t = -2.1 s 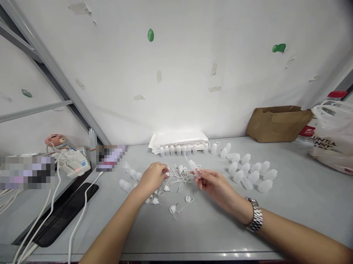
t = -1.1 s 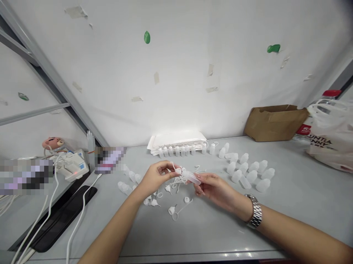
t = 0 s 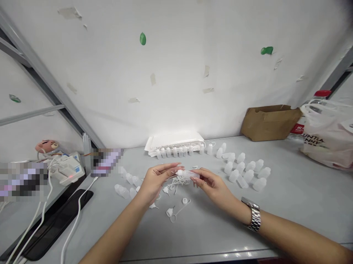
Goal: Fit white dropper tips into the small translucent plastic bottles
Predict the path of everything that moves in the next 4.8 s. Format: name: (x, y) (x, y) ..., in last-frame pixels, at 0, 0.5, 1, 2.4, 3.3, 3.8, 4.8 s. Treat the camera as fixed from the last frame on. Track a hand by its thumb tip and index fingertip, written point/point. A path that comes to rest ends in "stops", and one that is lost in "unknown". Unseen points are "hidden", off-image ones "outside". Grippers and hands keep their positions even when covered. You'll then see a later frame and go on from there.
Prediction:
small translucent plastic bottle: (191, 175) (191, 178) (190, 179) (189, 177) (187, 177) (190, 179) (190, 188)
white dropper tip cap: (180, 173) (180, 175) (181, 176) (181, 174) (180, 174) (182, 175) (180, 182)
left hand: (176, 167)/(179, 164) (178, 169)/(179, 164) (181, 173)/(182, 170) (180, 171)/(179, 167) (179, 170)/(178, 167) (181, 170)/(181, 166) (175, 164)/(181, 164)
right hand: (193, 177)/(187, 175) (194, 182)/(186, 174) (197, 187)/(188, 175) (193, 172)/(194, 190) (189, 177)/(187, 186) (189, 183)/(189, 186) (188, 183)/(188, 199)

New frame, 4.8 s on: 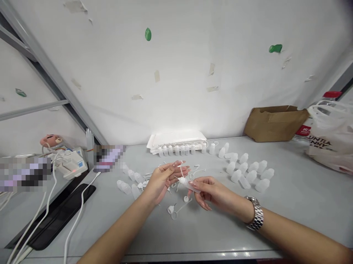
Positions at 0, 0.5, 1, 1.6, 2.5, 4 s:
small translucent plastic bottle: (192, 186) (189, 190) (193, 178) (193, 179) (193, 177) (191, 175)
white dropper tip cap: (183, 180) (181, 185) (187, 172) (185, 174) (186, 172) (186, 171)
right hand: (190, 181)/(190, 197) (188, 185)/(187, 200) (194, 175)/(191, 189) (193, 176)/(191, 189) (194, 175)/(190, 188) (193, 174)/(193, 186)

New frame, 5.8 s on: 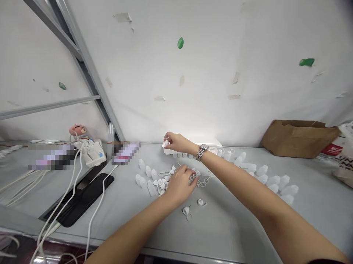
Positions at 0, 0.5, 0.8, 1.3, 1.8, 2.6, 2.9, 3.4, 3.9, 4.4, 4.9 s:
small translucent plastic bottle: (165, 144) (166, 151) (168, 152) (159, 156) (160, 151) (169, 150) stops
white dropper tip cap: (167, 140) (167, 147) hidden hidden hidden hidden hidden (167, 147) stops
right hand: (167, 147)/(164, 141) (167, 153)/(166, 149) (167, 152)/(168, 148) (159, 157)/(155, 152) (156, 152)/(156, 149) (168, 147)/(170, 147) (167, 147)/(169, 145) (165, 145)/(170, 143) (172, 147)/(174, 146) (172, 143)/(175, 141) (243, 150)/(242, 153)

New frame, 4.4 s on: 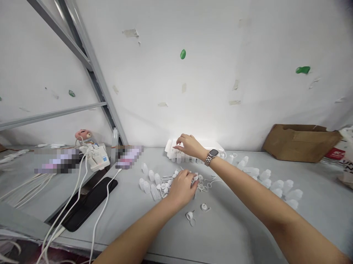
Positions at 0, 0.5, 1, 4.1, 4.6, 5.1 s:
small translucent plastic bottle: hidden hidden (251, 181) hidden (227, 168) (220, 174)
left hand: (198, 180)/(197, 177) (198, 180)/(198, 180) (193, 175)/(194, 175) unknown
right hand: (175, 147)/(178, 145) (245, 154)/(244, 157) (250, 181)/(252, 183) unknown

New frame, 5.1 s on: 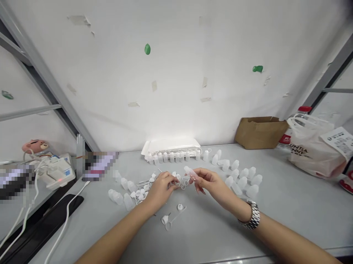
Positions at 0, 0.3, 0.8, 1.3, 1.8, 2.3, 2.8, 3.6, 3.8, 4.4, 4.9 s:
small translucent plastic bottle: (191, 173) (191, 176) (208, 190) (207, 196) (208, 212) (220, 201) (199, 188) (185, 183) (186, 182) (185, 187) (181, 181)
white plastic ring tether: (178, 180) (175, 176) (176, 175) (176, 175) (177, 176) (177, 177) (175, 174) (174, 187) (175, 188) (176, 186) (173, 191)
left hand: (178, 186)/(179, 185) (177, 180)/(177, 180) (178, 174)/(175, 176) (176, 174)/(170, 174) (178, 175)/(178, 172) (179, 176)/(179, 174) (175, 175)/(175, 168) (179, 182)/(180, 176) (178, 179)/(179, 173) (179, 181)/(181, 178) (174, 174)/(179, 172)
right hand: (192, 176)/(188, 178) (193, 176)/(186, 183) (218, 190)/(195, 197) (217, 199)/(192, 204) (221, 219)/(193, 221) (223, 209)/(210, 204) (203, 189)/(196, 186) (186, 189)/(186, 180) (188, 188)/(188, 179) (187, 193)/(184, 185) (181, 185)/(182, 183)

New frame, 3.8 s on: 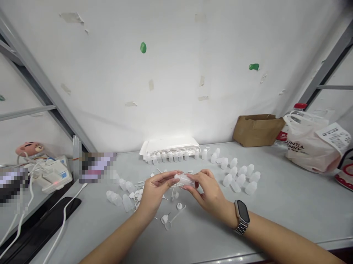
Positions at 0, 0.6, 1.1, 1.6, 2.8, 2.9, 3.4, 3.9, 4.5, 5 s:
white plastic ring tether: (174, 187) (175, 185) (172, 191) hidden (175, 192) (174, 192) (174, 192) (172, 193) (184, 165) (181, 163)
left hand: (177, 178)/(178, 172) (178, 180)/(180, 177) (173, 173)/(178, 171) (175, 174)/(180, 173) (176, 172)/(185, 178) (175, 172)/(182, 172) (178, 175)/(185, 176) (175, 171)/(182, 173) (177, 173)/(184, 178) (174, 171)/(181, 172)
right hand: (187, 186)/(187, 178) (186, 192)/(183, 184) (181, 184)/(182, 181) (184, 189)/(181, 186) (185, 178)/(189, 191) (184, 178)/(182, 186) (183, 183)/(188, 192) (184, 178)/(178, 189) (183, 181)/(185, 193) (180, 182)/(180, 181)

